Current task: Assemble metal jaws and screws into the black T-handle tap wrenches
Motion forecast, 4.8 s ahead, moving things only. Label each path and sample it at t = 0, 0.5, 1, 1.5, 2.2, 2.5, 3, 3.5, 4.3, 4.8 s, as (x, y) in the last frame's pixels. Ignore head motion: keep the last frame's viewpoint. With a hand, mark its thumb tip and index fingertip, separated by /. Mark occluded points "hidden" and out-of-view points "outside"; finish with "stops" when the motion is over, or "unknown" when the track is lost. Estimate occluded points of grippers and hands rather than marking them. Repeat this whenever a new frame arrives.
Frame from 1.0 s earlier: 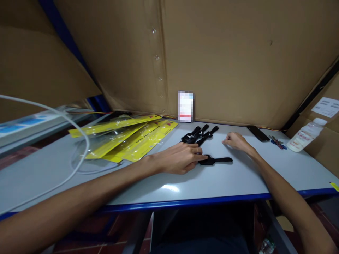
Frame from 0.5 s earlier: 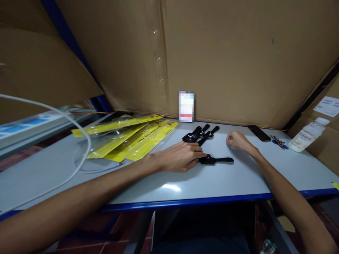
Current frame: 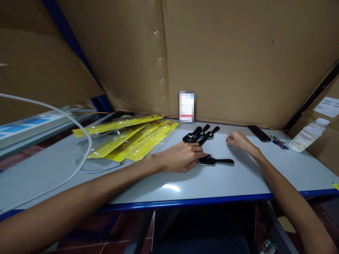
left hand: (198, 159)/(207, 157) (197, 160)/(207, 158) (197, 160)/(205, 159) (201, 162)/(198, 159) (204, 164)/(198, 162) (203, 162)/(198, 161) (204, 162)/(198, 161) (204, 163)/(197, 161) (204, 163)/(198, 161) (205, 162)/(203, 156)
right hand: (229, 143)/(226, 144) (211, 153)/(211, 154) (209, 154)/(208, 156) (209, 153)/(210, 161) (210, 155)/(207, 156) (208, 153)/(206, 154) (208, 156)/(209, 158) (208, 158)/(208, 157) (210, 160)/(207, 158) (208, 157)/(213, 156)

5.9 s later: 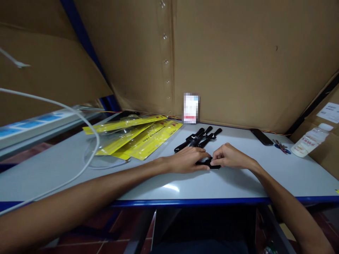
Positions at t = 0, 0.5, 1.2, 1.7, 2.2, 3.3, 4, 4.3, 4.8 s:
right hand: (212, 164)/(216, 167) (210, 162)/(220, 166) (209, 161)/(219, 168) (211, 158)/(220, 163) (211, 158)/(216, 163) (212, 158)/(220, 162) (213, 163)/(219, 164) (214, 165)/(214, 160) (213, 165)/(215, 161)

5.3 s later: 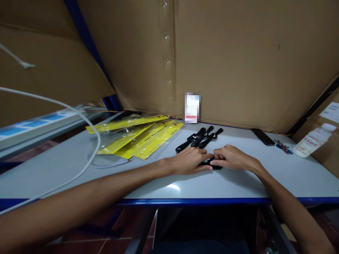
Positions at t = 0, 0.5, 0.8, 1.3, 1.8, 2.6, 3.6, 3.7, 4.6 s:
left hand: (212, 167)/(211, 160) (213, 164)/(210, 159) (212, 165)/(210, 159) (210, 165)/(206, 159) (210, 165)/(207, 159) (212, 164)/(203, 161) stops
right hand: (212, 162)/(222, 163) (215, 158)/(217, 161) (216, 157)/(215, 160) (218, 165)/(223, 164) (219, 166)/(221, 164) (217, 163)/(223, 164) (214, 160)/(209, 157) (213, 159)/(209, 157) (216, 160)/(210, 159)

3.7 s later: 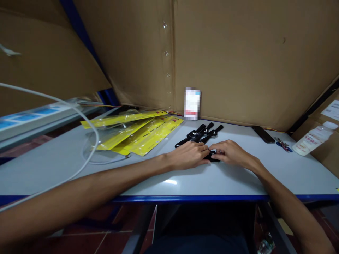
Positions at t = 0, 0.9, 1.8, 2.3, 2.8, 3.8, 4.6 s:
left hand: (210, 162)/(204, 156) (210, 162)/(203, 156) (210, 161)/(203, 157) (209, 161)/(203, 157) (211, 160)/(203, 157) (210, 161)/(204, 156) (210, 159)/(214, 149)
right hand: (213, 156)/(209, 154) (216, 158)/(210, 156) (213, 157)/(213, 155) (213, 157)/(214, 155) (213, 157)/(214, 154) (212, 156)/(214, 154) (214, 144)/(208, 141)

